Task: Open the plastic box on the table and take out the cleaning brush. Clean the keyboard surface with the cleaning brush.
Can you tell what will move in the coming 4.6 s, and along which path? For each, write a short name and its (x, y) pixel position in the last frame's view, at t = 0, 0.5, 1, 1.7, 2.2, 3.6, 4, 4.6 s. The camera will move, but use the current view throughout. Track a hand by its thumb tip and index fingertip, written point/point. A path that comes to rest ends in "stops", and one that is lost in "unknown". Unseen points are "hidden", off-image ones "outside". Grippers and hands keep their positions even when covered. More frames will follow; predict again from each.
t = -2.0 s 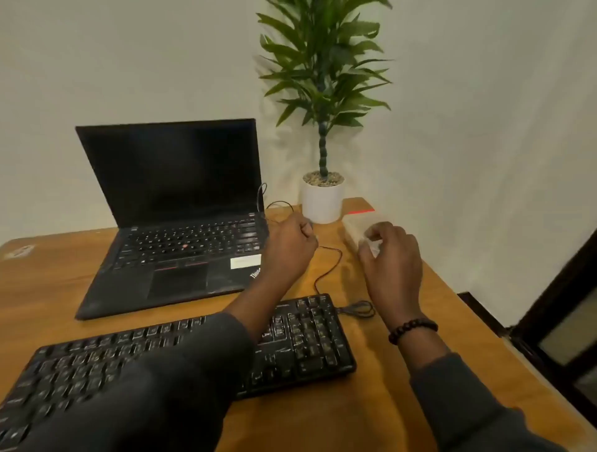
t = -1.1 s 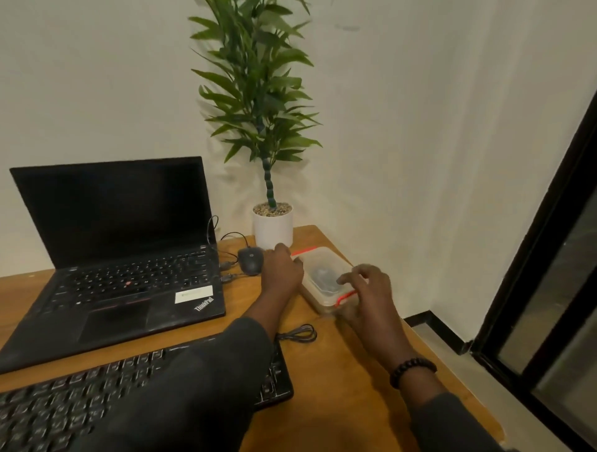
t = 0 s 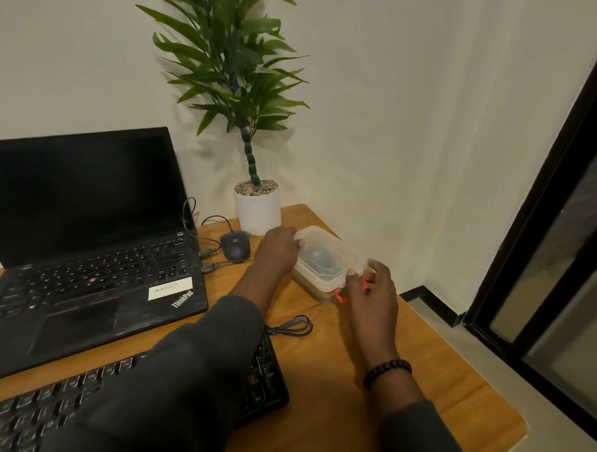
clear plastic box with red latches: (324, 270) (317, 271) (314, 272) (306, 278) (300, 282) stops
clear plastic lid: (328, 255) (317, 257) (313, 259) (346, 263) (347, 269) stops
black cleaning brush: hidden hidden hidden (303, 276) (303, 276) (305, 233) (277, 368) (223, 414)
black external keyboard: (112, 405) (112, 405) (112, 405) (112, 405) (112, 405) (112, 405) (112, 405) (89, 413)
left hand: (299, 237)/(296, 230) (290, 255)/(280, 260) (293, 286)/(295, 280) (288, 287)/(287, 293) (277, 280)/(276, 286) (246, 290)/(245, 287) (148, 381)/(146, 374) outside
right hand: (354, 270)/(372, 257) (330, 270)/(344, 246) (346, 287)/(331, 271) (364, 278)/(382, 268) (372, 267)/(381, 267) (304, 217)/(297, 226) (275, 342)/(261, 339) (224, 387)/(209, 387)

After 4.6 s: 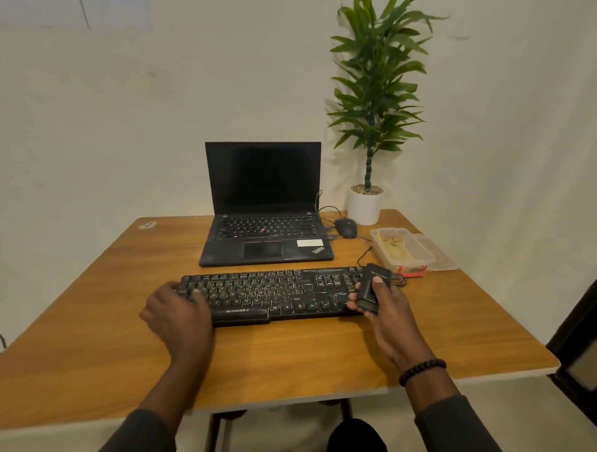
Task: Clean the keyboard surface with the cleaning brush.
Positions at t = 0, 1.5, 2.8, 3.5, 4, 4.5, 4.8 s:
black cleaning brush: (373, 287) (383, 294) (387, 291) (389, 286) (396, 287) (381, 293) (372, 294)
black external keyboard: (272, 294) (251, 306) (243, 308) (242, 310) stops
left hand: (195, 295)/(175, 289) (154, 302)/(128, 316) (304, 314)/(287, 292) (317, 324)/(287, 289) (315, 321)/(288, 295) stops
right hand: (373, 276)/(359, 280) (379, 285)/(372, 280) (376, 290)/(367, 291) (373, 291)/(380, 283) (380, 290)/(385, 284) (368, 306)/(374, 289) (359, 309)/(364, 287)

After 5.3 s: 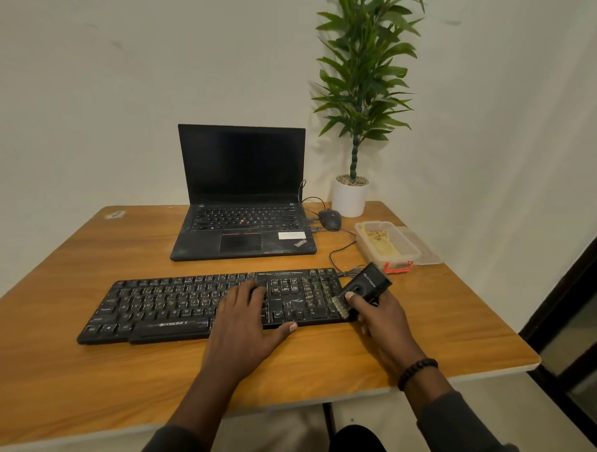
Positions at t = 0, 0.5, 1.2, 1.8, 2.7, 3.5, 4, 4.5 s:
black cleaning brush: (364, 289) (350, 283) (352, 296) (356, 306) (353, 306) (333, 302) (347, 304) (333, 294)
right hand: (349, 293)/(352, 288) (333, 292)/(340, 280) (338, 306)/(345, 294) (338, 313)/(347, 308) (333, 304)/(344, 305) (318, 305)/(324, 307) (328, 306)/(339, 308) (317, 306)/(324, 301)

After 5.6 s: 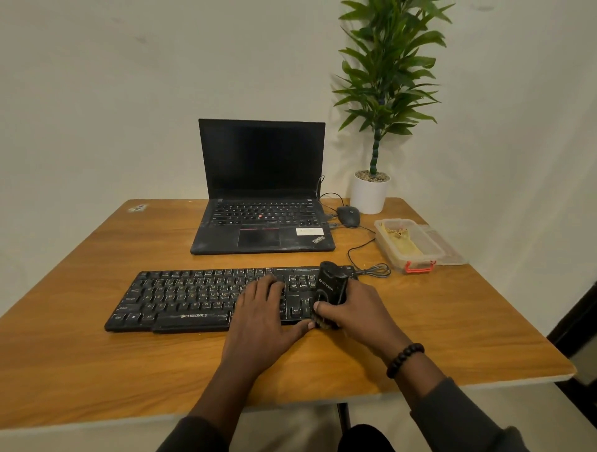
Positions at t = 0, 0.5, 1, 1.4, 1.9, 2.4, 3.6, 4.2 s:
black cleaning brush: (329, 292) (324, 293) (325, 290) (323, 288) (316, 280) (301, 287) (318, 297) (315, 295)
left hand: (313, 317)/(283, 284) (312, 317)/(283, 286) (312, 317)/(283, 284) (313, 317)/(284, 284) (313, 316)/(283, 283) (314, 316)/(284, 283) (311, 316)/(283, 282) (275, 324)/(251, 301)
right hand: (316, 303)/(323, 299) (313, 305)/(320, 302) (312, 300)/(318, 297) (310, 300)/(316, 288) (302, 289)/(308, 273) (294, 302)/(297, 286) (309, 312)/(309, 295) (299, 307)/(305, 291)

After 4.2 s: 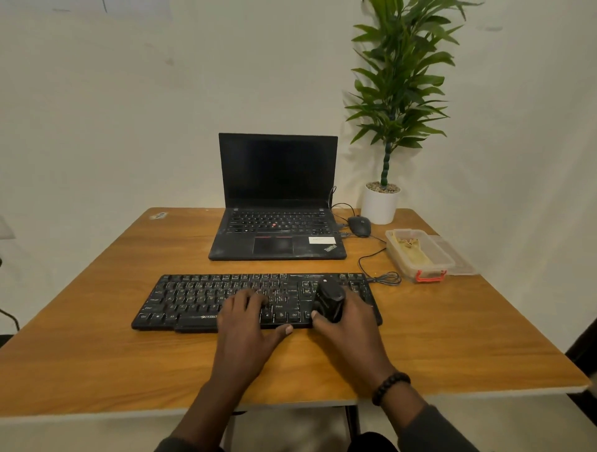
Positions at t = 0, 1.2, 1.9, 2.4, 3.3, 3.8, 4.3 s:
black cleaning brush: (328, 299) (319, 292) (329, 292) (352, 303) (354, 297) (334, 298) (325, 305)
left hand: (290, 327)/(267, 304) (291, 326)/(268, 302) (292, 326)/(268, 302) (292, 326)/(268, 302) (260, 334)/(243, 304) (267, 332)/(247, 309) (268, 331)/(246, 308)
right hand: (313, 311)/(319, 295) (305, 302)/(311, 289) (315, 303)/(321, 294) (331, 311)/(344, 301) (336, 299)/(346, 294) (319, 302)/(325, 297) (311, 312)/(318, 308)

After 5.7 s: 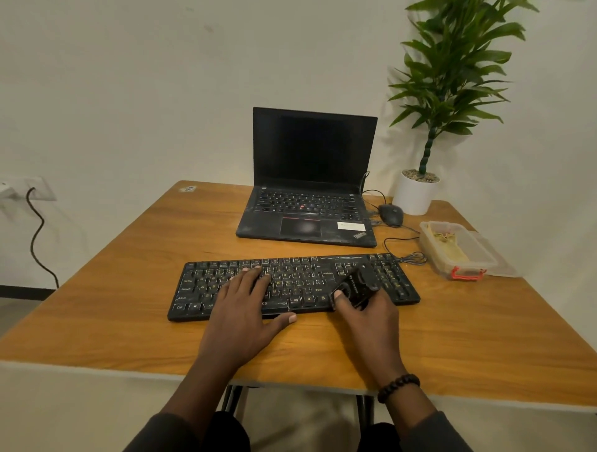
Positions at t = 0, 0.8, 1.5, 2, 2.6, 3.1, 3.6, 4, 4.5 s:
black cleaning brush: (355, 288) (353, 284) (333, 289) (334, 291) (331, 291) (319, 286) (313, 290) (311, 285) (310, 286)
right hand: (336, 292)/(346, 287) (334, 290)/(343, 285) (316, 295)/(324, 292) (315, 295)/(324, 288) (314, 294)/(323, 289) (304, 291)/(312, 281) (297, 297)/(304, 296) (295, 293)/(305, 290) (294, 294)/(301, 287)

